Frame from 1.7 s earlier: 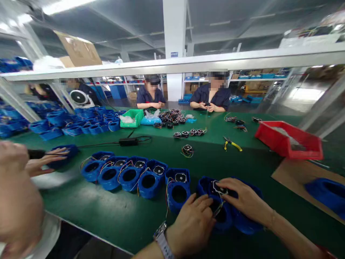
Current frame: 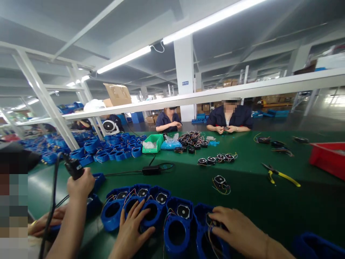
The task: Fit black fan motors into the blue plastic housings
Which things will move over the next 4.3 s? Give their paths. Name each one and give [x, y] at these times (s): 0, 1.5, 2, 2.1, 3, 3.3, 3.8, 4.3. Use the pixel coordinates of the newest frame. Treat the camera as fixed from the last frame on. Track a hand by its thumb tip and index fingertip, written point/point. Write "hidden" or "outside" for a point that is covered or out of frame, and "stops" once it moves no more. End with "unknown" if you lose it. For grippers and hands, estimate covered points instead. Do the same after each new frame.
blue plastic housing: [114, 209] [121, 212] stops
blue plastic housing: [318, 248] [318, 248] [318, 248] [318, 248] [318, 248] [318, 248] [318, 248] outside
black fan motor with wires: [220, 182] [337, 254] outside outside outside outside outside outside
left hand: [149, 226]/[151, 210] outside outside outside outside outside outside outside
right hand: [213, 222]/[207, 215] outside outside outside outside outside outside outside

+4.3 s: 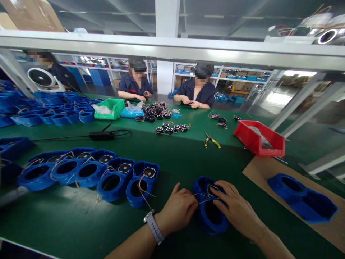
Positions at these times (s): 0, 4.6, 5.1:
blue plastic housing: [210, 206] [148, 181] [148, 181]
blue plastic housing: [300, 197] [202, 209] [210, 243]
black fan motor with wires: [215, 191] [155, 171] [155, 171]
black fan motor with wires: hidden [197, 170] [210, 186]
left hand: [196, 204]/[196, 209] [198, 214]/[197, 194] [199, 192]/[206, 180]
right hand: [213, 198]/[209, 188] [199, 176]/[193, 165] [209, 190]/[206, 175]

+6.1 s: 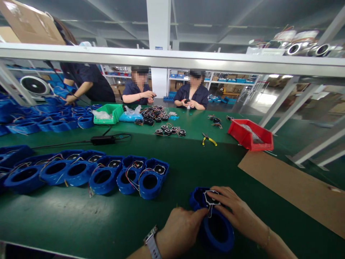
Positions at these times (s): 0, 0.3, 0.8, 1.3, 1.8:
blue plastic housing: [214, 219] [213, 219] [211, 220] [208, 220] [200, 211]
black fan motor with wires: [212, 199] [213, 199] [211, 199] [208, 200] [206, 200]
left hand: [199, 219]/[209, 213] [199, 218]/[209, 211] [196, 215]/[205, 213] [194, 213]/[203, 211] [193, 223]/[202, 215]
right hand: [216, 205]/[207, 193] [215, 206]/[208, 193] [213, 206]/[206, 196] [214, 206]/[205, 198] [207, 217]/[200, 197]

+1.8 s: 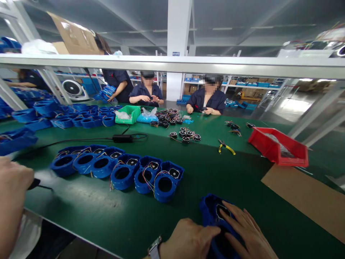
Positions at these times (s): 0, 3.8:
left hand: [210, 237]/[221, 230] outside

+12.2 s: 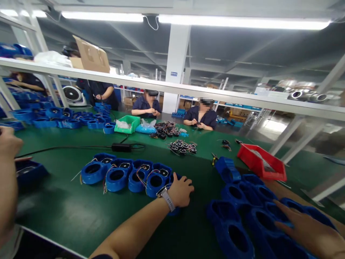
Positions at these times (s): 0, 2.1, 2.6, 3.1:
blue plastic housing: [174, 199] [154, 183] stops
blue plastic housing: [230, 229] [188, 192] [190, 210] [190, 210]
blue plastic housing: [305, 216] hidden [259, 186] [259, 186]
black fan motor with wires: hidden [193, 179] [206, 191] [219, 193]
left hand: [191, 198]/[195, 191] [114, 174]/[114, 185] unknown
right hand: [276, 219]/[271, 201] [191, 180]/[191, 179] [206, 193]/[200, 185] [214, 194]/[213, 180]

